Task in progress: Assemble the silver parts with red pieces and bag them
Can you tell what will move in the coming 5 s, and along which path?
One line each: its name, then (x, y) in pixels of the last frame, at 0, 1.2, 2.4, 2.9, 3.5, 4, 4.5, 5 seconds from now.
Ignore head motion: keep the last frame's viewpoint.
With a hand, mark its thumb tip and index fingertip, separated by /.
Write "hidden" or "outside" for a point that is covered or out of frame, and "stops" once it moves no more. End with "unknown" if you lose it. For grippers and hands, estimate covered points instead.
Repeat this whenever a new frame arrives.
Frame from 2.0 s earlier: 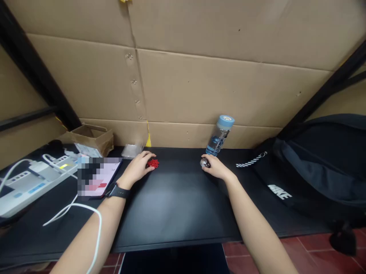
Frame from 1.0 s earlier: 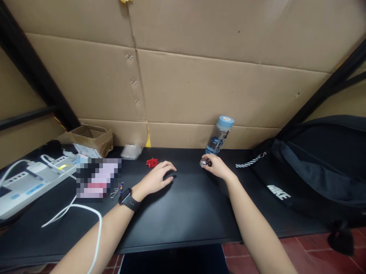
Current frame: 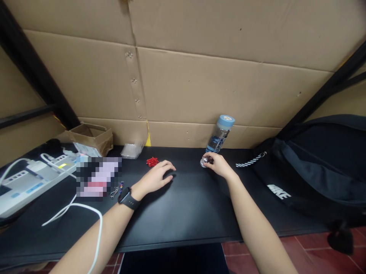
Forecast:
left hand: (172, 176)/(176, 171) (172, 177)/(177, 172) (172, 177)/(177, 172) (172, 177)/(177, 173) (173, 178)/(177, 173) (173, 179)/(177, 175) (175, 183)/(179, 170) unknown
right hand: (205, 164)/(203, 158) (205, 165)/(203, 156) (203, 165)/(203, 158) (204, 166)/(202, 160) (206, 166)/(205, 161) (206, 167)/(206, 163) (184, 186)/(182, 167) unknown

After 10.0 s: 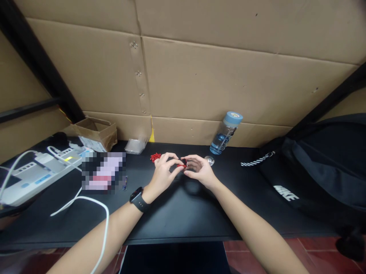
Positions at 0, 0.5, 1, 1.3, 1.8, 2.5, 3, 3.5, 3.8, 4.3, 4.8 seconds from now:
silver metal disc: (184, 164) (183, 165) (182, 165) (182, 165) (183, 164) (181, 163) (181, 167) (180, 171) (180, 172) (179, 171) (182, 163)
left hand: (182, 166)/(183, 165) (181, 166)/(182, 167) (181, 166)/(182, 167) (183, 166)/(183, 167) (184, 166)/(184, 166) (184, 169)/(184, 159) (185, 173)/(184, 163) (185, 174)/(186, 169) (185, 175)/(186, 171) (182, 170)/(184, 170) (182, 162)/(183, 163)
right hand: (185, 175)/(185, 159) (185, 176)/(184, 160) (183, 174)/(184, 161) (185, 170)/(185, 167) (187, 166)/(185, 167) (191, 163)/(191, 165) (187, 167)/(187, 163) (186, 168)/(186, 166) (188, 168)/(188, 169) (191, 164)/(190, 161) (220, 151)/(218, 149)

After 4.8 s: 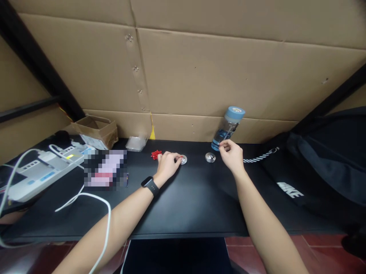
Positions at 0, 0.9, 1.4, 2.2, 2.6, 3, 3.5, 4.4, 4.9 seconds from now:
silver metal disc: hidden hidden hidden hidden (201, 155) (188, 161) (185, 161) (184, 162) (182, 162)
small red piece: hidden hidden hidden hidden (177, 159) (183, 162) (184, 165) (180, 164) (178, 163)
left hand: (183, 159)/(184, 160) (153, 154)/(154, 152) (151, 155)/(154, 153) (156, 150)/(157, 149) (177, 160)/(176, 160) (181, 163)/(182, 160) (184, 166)/(184, 165) stops
right hand: (222, 147)/(220, 146) (210, 160)/(209, 154) (212, 161)/(209, 154) (212, 162)/(209, 155) (203, 162)/(202, 151) (188, 171)/(187, 156) (186, 171)/(185, 156) (185, 173)/(183, 157) (183, 173)/(185, 157)

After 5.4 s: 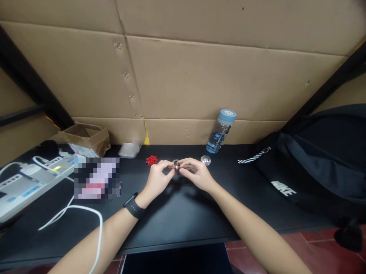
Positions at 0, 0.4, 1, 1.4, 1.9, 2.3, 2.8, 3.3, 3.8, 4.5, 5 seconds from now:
silver metal disc: (177, 165) (179, 167) (176, 168) (177, 170) (187, 168) (188, 162) (187, 162) (187, 164) (187, 163) (186, 160) (186, 159)
small red piece: (174, 167) (176, 170) (179, 171) (183, 169) (188, 166) (189, 161) (187, 160) (189, 162) (189, 163) (186, 160) (186, 159)
left hand: (176, 169)/(177, 168) (178, 170)/(179, 171) (180, 177)/(181, 165) (180, 178)/(182, 165) (180, 184)/(189, 173) (181, 186)/(187, 180) (178, 180)/(182, 171) (178, 174)/(180, 163) (179, 174)/(182, 164) (178, 173)/(181, 159) (180, 171)/(181, 159)
right hand: (181, 172)/(180, 168) (183, 171)/(179, 170) (184, 170)/(181, 172) (188, 167)/(186, 168) (190, 164)/(189, 166) (191, 159)/(191, 162) (189, 157)/(188, 159) (206, 154)/(203, 153) (195, 164)/(191, 164) (191, 165)/(184, 160) (190, 165)/(184, 159)

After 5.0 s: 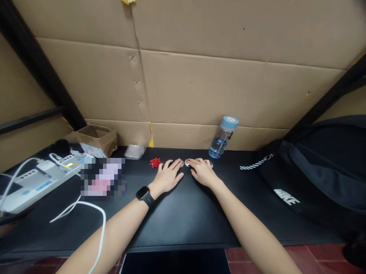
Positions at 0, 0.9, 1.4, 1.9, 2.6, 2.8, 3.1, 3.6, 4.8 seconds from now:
silver metal disc: hidden hidden hidden (205, 159) (184, 168) (184, 168) (184, 168) (183, 168) (180, 172)
small red piece: hidden hidden hidden (152, 157) (181, 169) (183, 170) (183, 171) (182, 171) (178, 169)
left hand: (182, 174)/(184, 162) (150, 161)/(152, 157) (151, 161)/(154, 158) (151, 157)/(154, 154) (179, 169)/(181, 167) stops
right hand: (192, 169)/(187, 163) (208, 169)/(204, 162) (209, 167)/(205, 161) (206, 164)/(204, 155) (186, 176)/(185, 161) (186, 177)/(184, 162) (186, 177)/(184, 161) (186, 178)/(184, 162) (182, 180)/(187, 166)

